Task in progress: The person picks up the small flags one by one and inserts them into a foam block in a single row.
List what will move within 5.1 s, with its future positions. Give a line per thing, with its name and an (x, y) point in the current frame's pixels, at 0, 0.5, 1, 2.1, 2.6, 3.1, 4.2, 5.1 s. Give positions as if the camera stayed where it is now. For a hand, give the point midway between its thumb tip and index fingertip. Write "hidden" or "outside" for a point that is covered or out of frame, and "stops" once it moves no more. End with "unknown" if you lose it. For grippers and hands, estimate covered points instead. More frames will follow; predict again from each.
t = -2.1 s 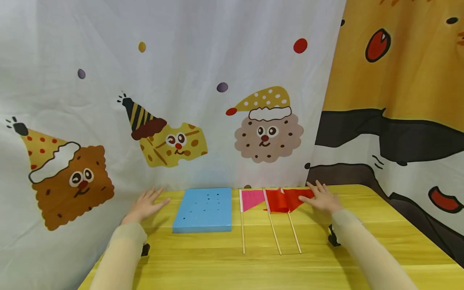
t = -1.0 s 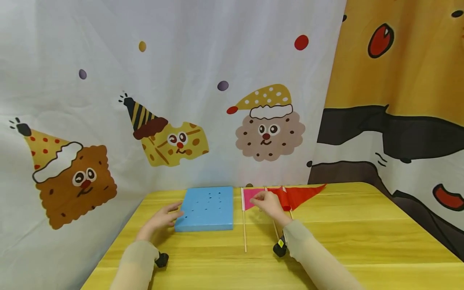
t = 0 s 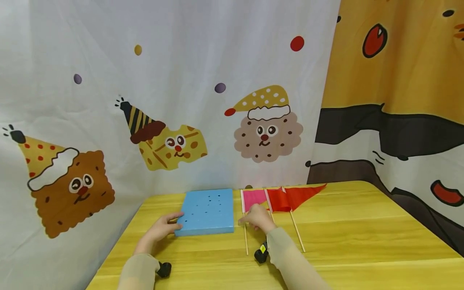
pink pennant flag on a stick: (247, 202) (246, 202) (248, 201) (249, 188) (246, 175) (241, 168) (218, 147) (214, 150)
right hand: (245, 224) (248, 224) (246, 219) (248, 199) (246, 187) (239, 185) (209, 171) (204, 174)

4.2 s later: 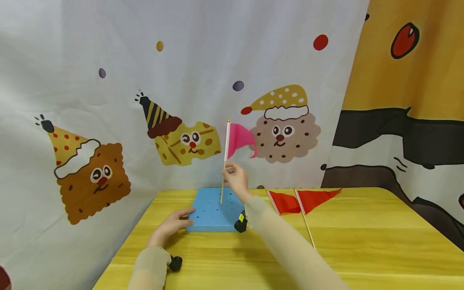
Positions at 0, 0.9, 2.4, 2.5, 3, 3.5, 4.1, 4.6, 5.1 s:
pink pennant flag on a stick: (233, 146) (228, 148) (216, 153) (216, 153) (211, 161) stops
right hand: (223, 169) (217, 172) (210, 175) (209, 176) (207, 180) (207, 181) (207, 183) (218, 183) (262, 188)

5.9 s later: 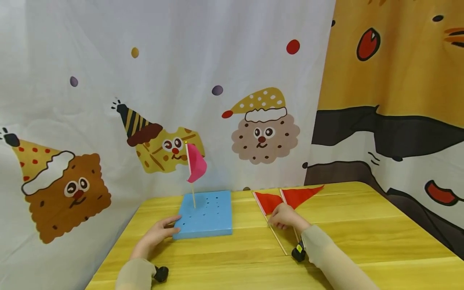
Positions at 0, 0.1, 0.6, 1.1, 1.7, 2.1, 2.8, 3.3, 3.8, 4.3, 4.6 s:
red pennant flag on a stick: (267, 205) (267, 205) (267, 206) (268, 205) (268, 201) (270, 193) (265, 187) (266, 164) (249, 161) (229, 155) (222, 154)
right hand: (271, 225) (271, 226) (271, 227) (269, 221) (268, 214) (270, 204) (271, 192) (264, 178) (244, 179) (224, 173) (216, 172)

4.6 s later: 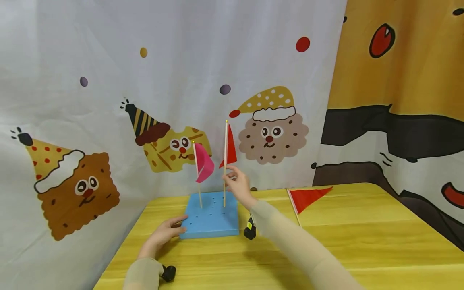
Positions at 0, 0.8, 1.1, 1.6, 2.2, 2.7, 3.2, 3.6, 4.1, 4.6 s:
red pennant flag on a stick: (229, 154) (214, 157) (212, 158) (212, 160) (211, 162) stops
right hand: (223, 172) (211, 176) (210, 176) (210, 177) (209, 180) (210, 182) (210, 182) (210, 181) (214, 180) (249, 178)

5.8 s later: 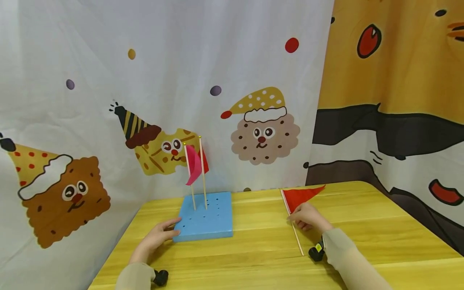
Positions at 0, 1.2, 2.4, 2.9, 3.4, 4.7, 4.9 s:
red pennant flag on a stick: (294, 201) (291, 200) (289, 194) (279, 181) (268, 172) (232, 154) (229, 153)
right hand: (293, 222) (292, 219) (288, 203) (281, 190) (266, 188) (227, 176) (224, 176)

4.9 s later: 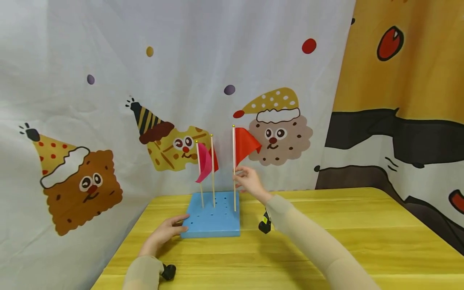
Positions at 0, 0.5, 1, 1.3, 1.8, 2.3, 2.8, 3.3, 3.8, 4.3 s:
red pennant flag on a stick: (240, 152) (236, 151) (233, 151) stops
right hand: (234, 175) (229, 174) (227, 174) (227, 174) (225, 175) (225, 178) (226, 179) (226, 180) (226, 180) (254, 181)

